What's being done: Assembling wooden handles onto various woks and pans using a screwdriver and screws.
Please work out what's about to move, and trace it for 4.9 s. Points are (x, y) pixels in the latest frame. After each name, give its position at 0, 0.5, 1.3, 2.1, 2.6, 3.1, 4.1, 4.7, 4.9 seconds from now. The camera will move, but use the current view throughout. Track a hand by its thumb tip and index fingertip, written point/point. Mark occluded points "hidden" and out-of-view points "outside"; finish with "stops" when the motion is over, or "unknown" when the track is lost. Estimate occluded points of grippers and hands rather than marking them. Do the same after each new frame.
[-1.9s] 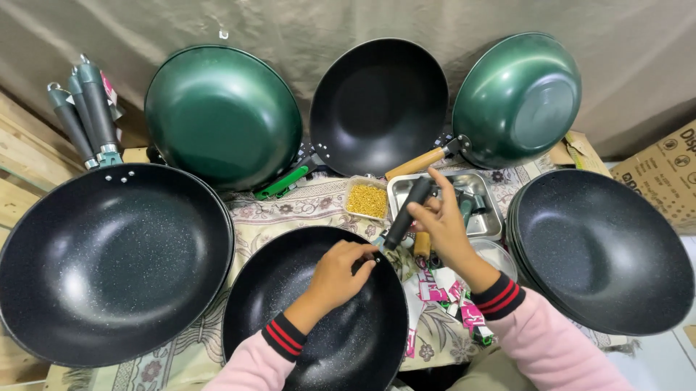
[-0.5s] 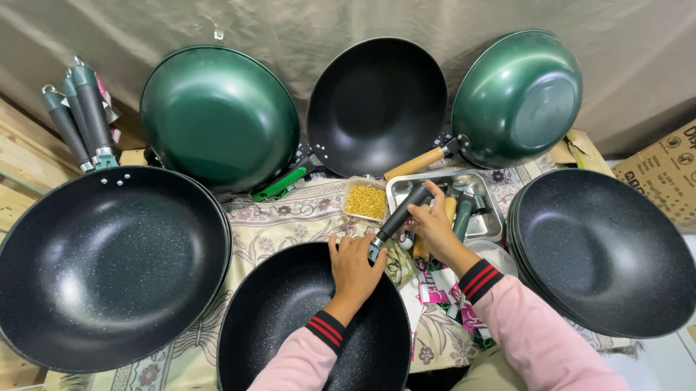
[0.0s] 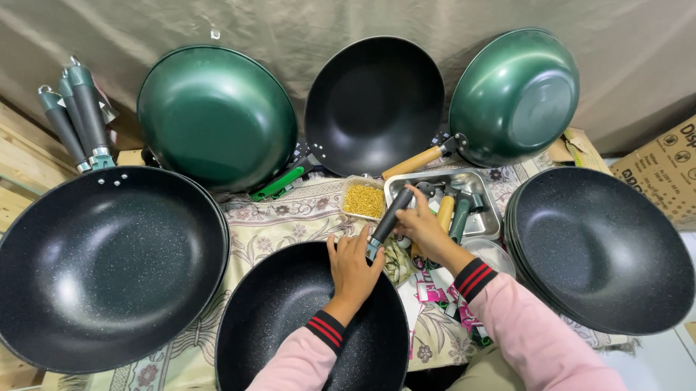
black cylindrical handle grip: (391, 215) (399, 217) (437, 218) stops
long metal eye bolt: hidden hidden hidden hidden hidden hidden (436, 209) (430, 191) (430, 189)
long dark green pan handle: (460, 217) (460, 217) (462, 228) (453, 202) (459, 200) (458, 200) (447, 201) (458, 197) (460, 196)
wooden pan handle: (418, 248) (418, 248) (427, 219) (427, 213) hidden hidden hidden hidden hidden
light wooden pan handle: (445, 213) (445, 213) (445, 213) (448, 223) hidden hidden (426, 232) (427, 222) (428, 221)
left hand: (380, 248)/(367, 227) (385, 242)/(369, 233) (440, 263)/(438, 249) (438, 264)/(446, 235) (423, 237)/(433, 222) (419, 236)/(423, 225) (417, 221)/(425, 224) (413, 224)/(419, 235) (412, 223)/(416, 236)
right hand: (395, 212)/(405, 185) (391, 214)/(406, 188) (471, 211)/(471, 205) (465, 212)/(466, 192) (448, 231)/(444, 221) (456, 219)/(453, 216) (444, 205)/(451, 198) (435, 232)/(438, 226) (449, 229)/(453, 222)

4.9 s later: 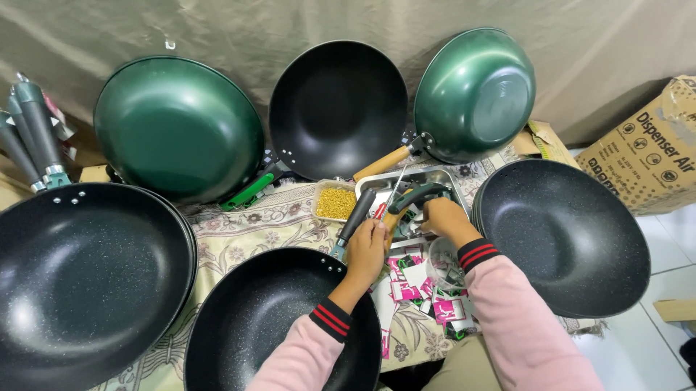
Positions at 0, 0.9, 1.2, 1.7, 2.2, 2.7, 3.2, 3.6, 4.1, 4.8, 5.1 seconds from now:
dark green handle end cap: hidden hidden hidden hidden (393, 191) (387, 196) (366, 202) (361, 207) (365, 210) (363, 217) (368, 219)
long metal eye bolt: (396, 189) (401, 194) (399, 200) (374, 199) (351, 175) (357, 165) (335, 177) (332, 185) (337, 186) (335, 190) (346, 195)
long dark green pan handle: (415, 195) (420, 194) (419, 194) (404, 197) (410, 195) (416, 193) (421, 191) (425, 199) (430, 210) hidden hidden
wooden pan handle: hidden hidden hidden hidden hidden hidden hidden (385, 235) (397, 207) (392, 206) (390, 206)
light wooden pan handle: (391, 222) (396, 218) (394, 219) (395, 217) (385, 237) (385, 234) (395, 237) (402, 239) (414, 208) (413, 230) (413, 230)
left hand: (380, 224)/(385, 236) (386, 224)/(390, 238) (385, 230)/(393, 234) (391, 224)/(385, 222) (384, 197)/(369, 205) (394, 201)/(371, 206) (376, 207)/(354, 217) (368, 213)/(349, 225) (373, 215)/(353, 227) (372, 221)/(352, 232) (377, 223)/(361, 235)
right hand: (421, 228)/(426, 220) (440, 211)/(434, 200) (427, 220)/(428, 212) (417, 196)/(408, 183) (411, 204)/(393, 197) (408, 208)/(397, 218) (375, 230)/(380, 229) (400, 225)/(391, 210) (392, 260)/(376, 229) (402, 212)/(391, 189) (398, 208)/(391, 187)

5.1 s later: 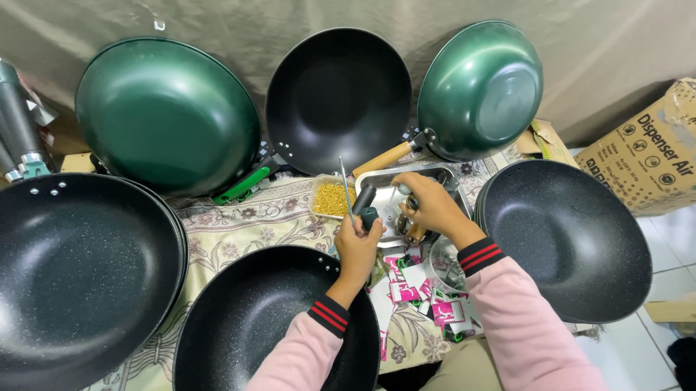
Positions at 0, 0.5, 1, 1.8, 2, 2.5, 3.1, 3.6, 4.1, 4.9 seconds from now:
long metal eye bolt: (347, 191) (346, 189) (355, 192) (351, 193) (353, 193) (359, 193) stops
long dark green pan handle: hidden hidden hidden (399, 178) (421, 176) (433, 168) stops
wooden pan handle: (392, 203) (389, 203) (399, 200) (399, 201) (408, 183) stops
light wooden pan handle: (416, 230) (397, 223) (414, 212) (402, 221) (408, 213) (408, 213) (408, 213) (397, 190) (410, 205) (410, 205)
right hand: (401, 206)/(393, 184) (392, 215)/(405, 199) (412, 251)/(404, 224) (412, 211)/(408, 194) (419, 223)/(422, 219) (415, 220)/(424, 221) (420, 198)/(421, 195) (421, 182)/(428, 182) (392, 225)/(386, 215) (426, 218)/(430, 212)

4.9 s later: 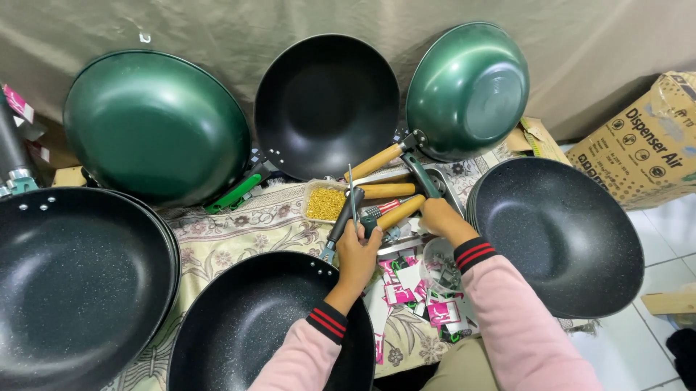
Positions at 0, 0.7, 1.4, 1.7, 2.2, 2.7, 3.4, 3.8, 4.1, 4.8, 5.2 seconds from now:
long dark green pan handle: (421, 176) (421, 176) (421, 176) (421, 176) (421, 176) (418, 179) (410, 243) stops
wooden pan handle: (387, 191) (387, 191) (387, 191) (387, 191) (387, 191) (387, 191) (387, 191) (387, 191) (389, 191) (391, 205) (383, 214)
light wooden pan handle: (400, 212) (400, 212) (400, 212) (400, 212) (400, 212) (400, 212) (397, 215) (402, 226) (408, 228) stops
right hand: (420, 221)/(423, 214) (423, 214)/(423, 210) (421, 205)/(423, 198) (431, 222)/(434, 220) (430, 200)/(429, 201) (419, 210)/(428, 194) (430, 205)/(417, 200) (428, 205)/(413, 209) (424, 204)/(417, 181) (434, 200)/(416, 187) (412, 192)/(403, 184)

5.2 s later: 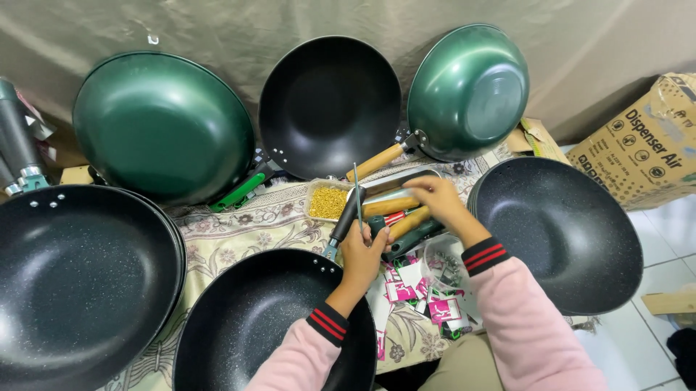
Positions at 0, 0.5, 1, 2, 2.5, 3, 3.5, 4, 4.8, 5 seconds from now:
dark green handle end cap: (376, 225) (361, 260) (319, 265) (296, 252) (301, 258) (320, 260) (335, 265) (326, 259) (414, 178) (426, 174)
long metal eye bolt: (358, 198) (359, 218) (353, 222) (341, 241) (342, 249) (352, 240) (342, 240) (332, 240) (390, 200) (396, 196)
left hand: (386, 228)/(372, 239) (375, 269)/(356, 252) (327, 272)/(322, 257) (308, 264)/(288, 238) (312, 269)/(302, 251) (328, 271)/(317, 248) (336, 273)/(331, 254) (318, 258)/(310, 251) (334, 243)/(324, 232) (357, 236)/(335, 213)
right hand: (412, 190)/(403, 183) (355, 216)/(346, 220) (355, 222)/(342, 227) (364, 235)/(364, 230) (366, 244)/(367, 239) (362, 230)/(357, 226) (339, 247)/(326, 245) (334, 245)/(316, 239) (427, 166)/(417, 165) (441, 161)/(440, 156)

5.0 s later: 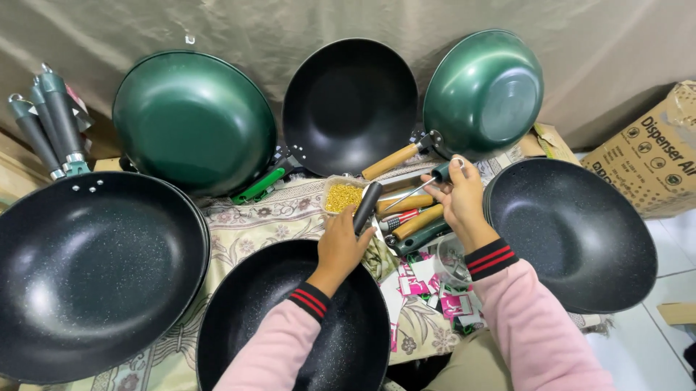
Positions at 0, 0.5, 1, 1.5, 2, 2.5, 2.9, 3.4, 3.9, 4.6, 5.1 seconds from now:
black cylindrical handle grip: (365, 209) (381, 226) (383, 227) (382, 227) (388, 217) hidden hidden hidden hidden hidden hidden
dark green handle end cap: (442, 173) (459, 171) (416, 186) (401, 198) (399, 201) (399, 201) (400, 202) (402, 204) stops
long metal eye bolt: (411, 193) (430, 184) (407, 197) (409, 187) (408, 189) (410, 191) (412, 194) (410, 194) (411, 197) hidden hidden
left hand: (374, 230)/(353, 207) (378, 248)/(363, 239) (378, 250)/(363, 245) (377, 251)/(362, 246) (407, 221)/(387, 205) (406, 211)/(388, 213) (406, 212)/(388, 213) stops
right hand: (456, 160)/(455, 156) (475, 159)/(481, 154) (426, 172)/(427, 167) (399, 188)/(401, 176) (400, 193)/(402, 179) (414, 184)/(409, 179) (414, 185)/(413, 180) (409, 187)/(410, 187) stops

